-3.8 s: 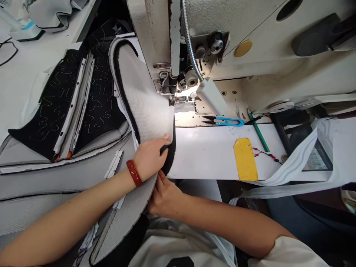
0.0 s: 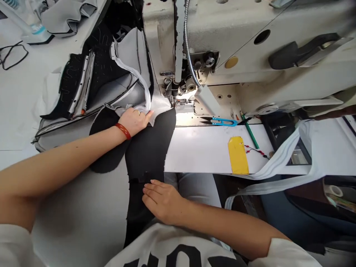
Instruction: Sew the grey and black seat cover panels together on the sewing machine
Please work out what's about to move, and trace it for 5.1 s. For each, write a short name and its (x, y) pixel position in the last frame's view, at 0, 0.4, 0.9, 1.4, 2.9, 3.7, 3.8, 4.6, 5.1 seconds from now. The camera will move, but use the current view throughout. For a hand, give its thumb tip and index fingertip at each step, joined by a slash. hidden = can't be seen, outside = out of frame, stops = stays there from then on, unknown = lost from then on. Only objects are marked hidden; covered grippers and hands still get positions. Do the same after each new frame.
grey and black seat cover: (108, 122) (109, 126) (109, 129) (109, 126) (118, 114) (117, 109) stops
left hand: (146, 119)/(154, 116) (160, 134)/(171, 127) (161, 136)/(173, 126) (161, 122)/(171, 117) (168, 124)/(168, 130) (165, 118)/(164, 121) (165, 118)/(165, 120) (171, 114)/(170, 117) (155, 110)/(154, 105)
right hand: (145, 200)/(142, 197) (149, 180)/(148, 179) (144, 176)/(142, 170) (153, 166)/(149, 160) (172, 136)/(170, 140) (173, 134)/(162, 129) (173, 135)/(162, 128) (166, 140)/(160, 136) (173, 163)/(155, 147)

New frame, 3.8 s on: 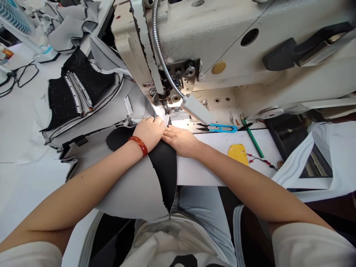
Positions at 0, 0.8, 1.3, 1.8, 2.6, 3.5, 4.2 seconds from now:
grey and black seat cover: (108, 122) (110, 123) (105, 123) (101, 122) (101, 116) (102, 117) (105, 114)
left hand: (159, 128)/(160, 129) (166, 122)/(166, 125) (148, 120)/(147, 115) (139, 118)/(144, 125) (155, 127)/(159, 132) (163, 130)/(167, 123) (163, 127)/(169, 125)
right hand: (169, 144)/(158, 137) (161, 150)/(156, 146) (168, 176)/(147, 160) (145, 179)/(136, 170) (152, 171)/(147, 162) (151, 167)/(146, 159) (159, 156)/(159, 158)

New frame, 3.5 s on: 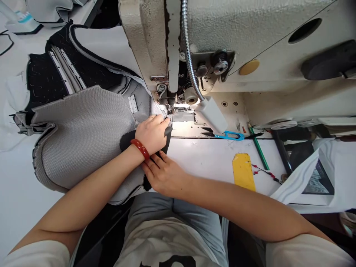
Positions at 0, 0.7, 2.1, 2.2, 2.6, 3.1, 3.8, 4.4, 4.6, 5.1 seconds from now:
grey and black seat cover: (92, 111) (95, 107) (95, 96) (95, 99) (97, 97) (95, 87) (77, 88) (70, 83) (45, 86) (6, 113)
left hand: (163, 131)/(168, 123) (163, 128)/(170, 125) (163, 123)/(167, 121) (166, 125)/(168, 120) (163, 132)/(170, 129) (162, 128)/(166, 133) (145, 148)/(149, 148) (149, 158)/(153, 156) (147, 151)/(155, 150) outside/(140, 265)
right hand: (148, 173)/(143, 163) (158, 161)/(157, 162) (163, 145)/(156, 139) (163, 148)/(159, 146) (167, 148)/(163, 149) (167, 143)/(163, 145) (160, 144)/(155, 138) (104, 89)/(109, 78) (76, 90)/(92, 93) (139, 202)/(144, 204)

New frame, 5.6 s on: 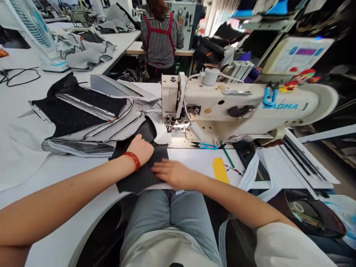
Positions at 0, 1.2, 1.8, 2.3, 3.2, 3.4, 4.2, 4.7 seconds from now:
grey and black seat cover: (103, 126) (125, 120) (144, 121) (121, 112) (110, 115) (111, 114) (120, 113) (123, 113)
left hand: (148, 149)/(146, 152) (165, 138)/(166, 138) (160, 126)/(160, 132) (161, 129)/(163, 130) (163, 131)/(167, 132) (164, 132)/(167, 133) (165, 135)/(165, 136) (169, 134)/(166, 138)
right hand: (162, 179)/(156, 176) (169, 153)/(165, 154) (174, 135)/(171, 138) (168, 135)/(169, 137) (168, 138)/(166, 139) (169, 144)/(167, 144) (171, 143)/(168, 144) (170, 146)/(166, 147)

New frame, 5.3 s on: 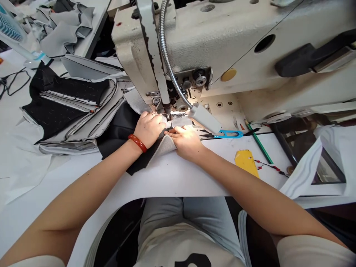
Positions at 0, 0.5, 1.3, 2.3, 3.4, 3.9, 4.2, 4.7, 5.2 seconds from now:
grey and black seat cover: (95, 111) (97, 112) (75, 117) (68, 135) (73, 136) (78, 142) (84, 134) (89, 128) (88, 129)
left hand: (164, 123)/(162, 128) (168, 126)/(165, 128) (128, 104)/(136, 92) (117, 155)/(124, 149) unknown
right hand: (173, 141)/(166, 139) (175, 146)/(164, 146) (163, 169)/(142, 148) (128, 170)/(125, 160) (95, 128)/(116, 109) (133, 152)/(129, 134) (144, 183)/(146, 160) (144, 174)/(143, 155) (143, 163)/(144, 149)

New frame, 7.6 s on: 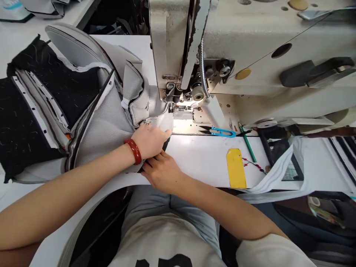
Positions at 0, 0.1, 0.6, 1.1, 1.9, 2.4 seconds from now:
grey and black seat cover: (89, 108) (88, 108) (92, 102) (102, 98) (110, 100) (106, 102)
left hand: (159, 138)/(165, 132) (159, 139)/(167, 132) (163, 126)/(166, 120) (165, 122)/(165, 122) (166, 127)/(165, 111) (161, 130)/(161, 132)
right hand: (143, 174)/(145, 167) (140, 172)/(144, 168) (147, 155)/(151, 149) (156, 143)/(154, 145) (161, 148)/(156, 145) (160, 152)/(156, 149)

